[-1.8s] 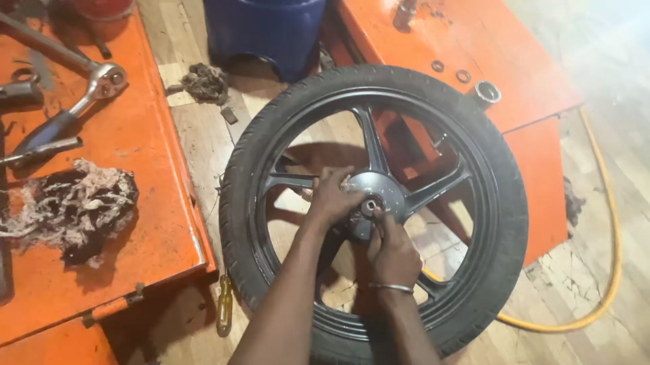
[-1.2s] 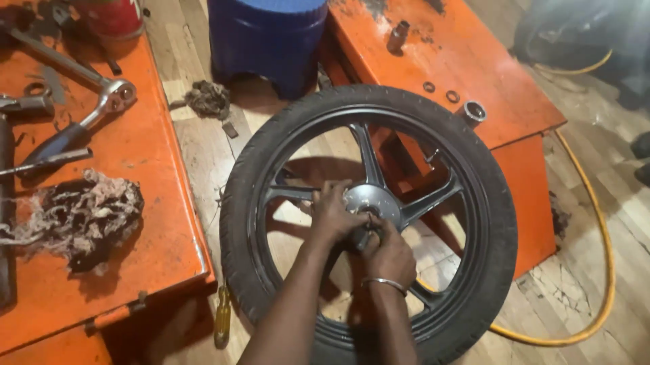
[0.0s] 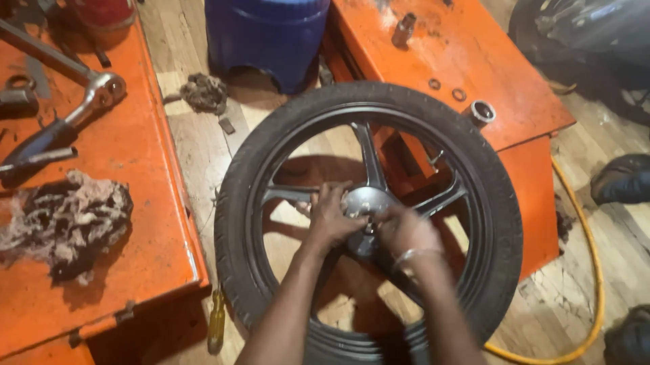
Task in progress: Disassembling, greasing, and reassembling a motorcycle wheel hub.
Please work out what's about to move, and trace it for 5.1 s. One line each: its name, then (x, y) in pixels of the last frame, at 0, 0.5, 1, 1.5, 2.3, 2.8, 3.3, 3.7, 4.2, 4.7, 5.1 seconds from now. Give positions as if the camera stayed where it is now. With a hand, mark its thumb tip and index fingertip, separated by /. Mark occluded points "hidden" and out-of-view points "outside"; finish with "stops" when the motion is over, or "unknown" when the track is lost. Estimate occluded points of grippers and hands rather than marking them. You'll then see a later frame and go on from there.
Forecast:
green-handled screwdriver: hidden (377, 242) (385, 244) (327, 289) (116, 263) (124, 266) stops
bearing seal ring: hidden (368, 218) (359, 202) (348, 200) (342, 194) (336, 188) (368, 196) (408, 185) (415, 195) (402, 211) (423, 204)
small wad of cotton rag: (347, 206) (344, 205) (338, 209) (326, 200) (295, 177) (305, 184) (359, 197) (375, 213) (394, 232) (391, 217) (403, 219)
left hand: (365, 220)/(349, 183) (363, 224)/(346, 179) (356, 217)/(355, 209) (353, 211)/(353, 191) (330, 186)/(314, 173) (332, 183)/(326, 179) (364, 194)/(364, 185) (408, 185)/(406, 180) (391, 209)/(395, 199) (402, 217)/(401, 203) (407, 212)/(408, 200)
right hand: (382, 231)/(373, 224) (368, 245)/(377, 228) (380, 249)/(382, 240) (336, 294)/(331, 290) (98, 279)/(119, 268) (343, 179)/(340, 185) (376, 199)/(376, 193) (418, 188)/(418, 178) (427, 203)/(432, 197) (409, 218)/(410, 207) (433, 215)/(433, 211)

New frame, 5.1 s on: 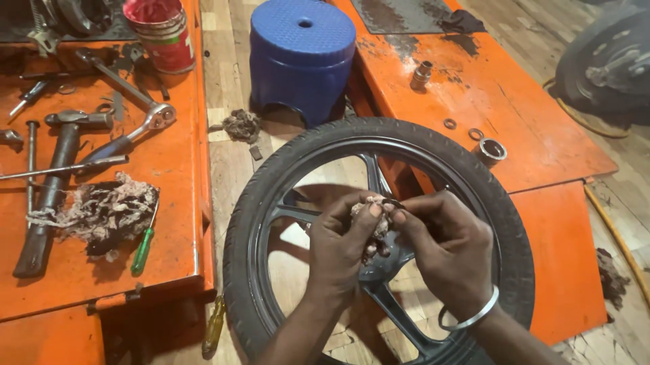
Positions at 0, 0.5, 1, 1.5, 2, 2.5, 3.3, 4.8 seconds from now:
bearing seal ring: (392, 205) (392, 204) (391, 215) (387, 201) (381, 216) (393, 212) (343, 198) (185, 227)
small wad of cotton rag: (372, 217) (372, 216) (381, 236) (367, 195) (359, 210) (328, 205) (302, 242) (362, 239)
left hand: (375, 209)/(378, 200) (377, 209)/(380, 202) (384, 229)/(387, 223) (372, 201)/(373, 174) (369, 215)/(368, 197) (316, 191)/(330, 199) (290, 230)/(305, 222) (352, 262)/(346, 196)
right hand: (397, 214)/(400, 211) (394, 221)/(396, 216) (399, 206)/(396, 202) (401, 203)/(385, 203) (388, 226)/(383, 217) (404, 224)/(410, 171) (350, 206)/(350, 196) (368, 244)/(374, 229)

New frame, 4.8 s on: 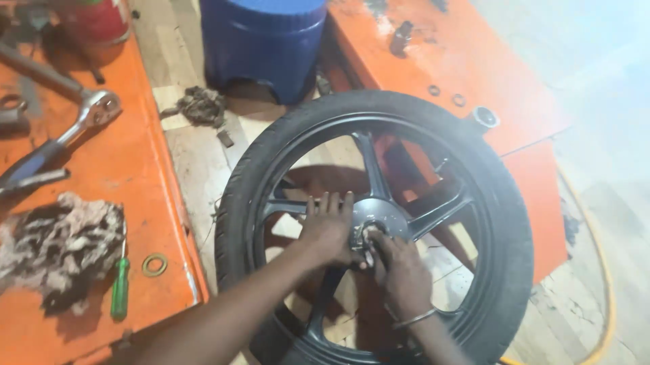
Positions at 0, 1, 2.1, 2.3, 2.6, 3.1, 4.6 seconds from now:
small wad of cotton rag: (369, 241) (370, 232) (372, 229) (365, 226) (366, 228) hidden hidden
left hand: (358, 265)/(345, 192) (362, 262)/(350, 192) (355, 255)/(347, 191) (356, 252)/(348, 191) (356, 254)/(345, 191) (358, 251)/(348, 189) (351, 255)/(342, 193)
right hand: (377, 247)/(382, 229) (379, 233)/(383, 222) (386, 255)/(370, 234) (369, 233)/(369, 223) (383, 235)/(383, 224) (385, 239)/(369, 236) (388, 252)/(382, 235)

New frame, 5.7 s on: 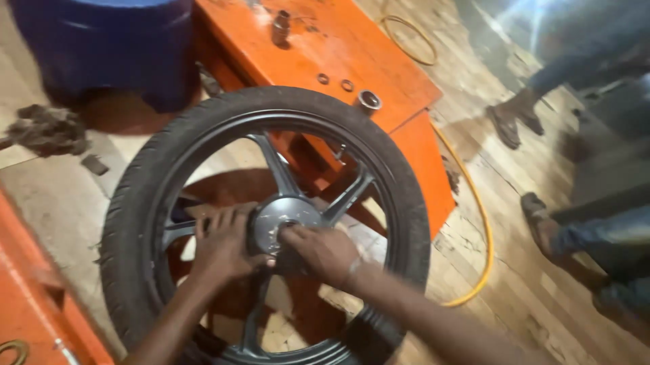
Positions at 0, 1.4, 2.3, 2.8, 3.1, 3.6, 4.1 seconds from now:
right hand: (291, 263)/(286, 238) (291, 246)/(287, 236) (282, 235)/(275, 230) (305, 240)/(283, 233) (311, 244)/(282, 226) (287, 246)/(302, 240) (286, 250)/(291, 231)

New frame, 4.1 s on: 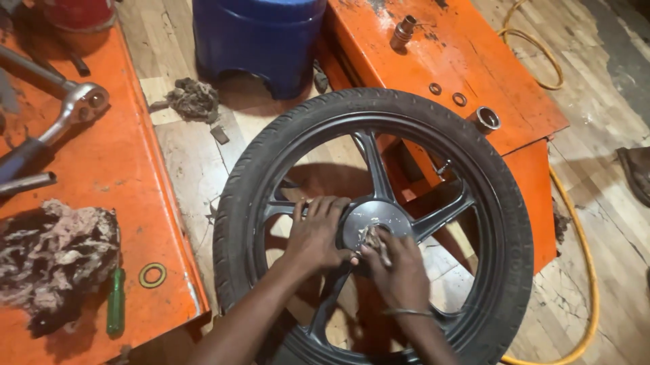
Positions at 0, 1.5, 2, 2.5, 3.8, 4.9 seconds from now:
small wad of cotton rag: (373, 240) (385, 248) (378, 256) (371, 264) hidden hidden
red grease tub: (79, 13) (79, 13) outside outside (291, 295) (290, 266)
left hand: (355, 262)/(343, 199) (351, 268)/(348, 212) (128, 9)/outside (174, 21)/outside (282, 329)/(267, 244) (265, 264)/(260, 236)
right hand: (372, 256)/(379, 238) (395, 255)/(386, 245) unknown

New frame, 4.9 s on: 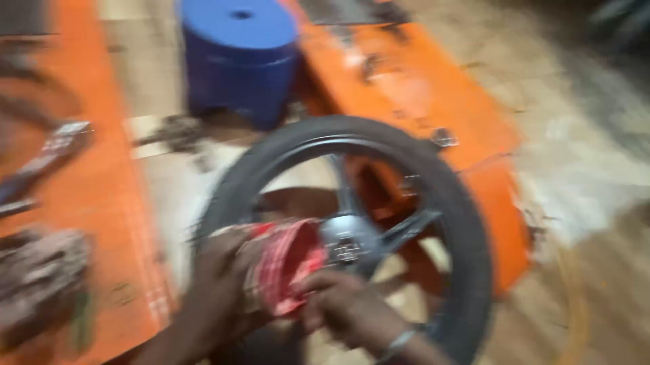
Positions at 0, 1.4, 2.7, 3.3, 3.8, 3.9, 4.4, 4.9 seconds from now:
red grease tub: (281, 268) (255, 235) (240, 230) (242, 229) (231, 229) (238, 226) (242, 227) (245, 228)
left hand: (260, 270)/(255, 245) (264, 278)/(232, 200) (264, 270)/(218, 198) (265, 271)/(222, 196) (263, 270)/(216, 194) (264, 269)/(215, 192) (266, 275)/(221, 199) (268, 276)/(219, 199)
right hand: (313, 307)/(299, 303) (368, 285)/(363, 269) (395, 262)/(368, 235) (394, 272)/(397, 257) (380, 274)/(373, 237) (366, 268)/(367, 241) (359, 259)/(370, 240) (366, 288)/(367, 239)

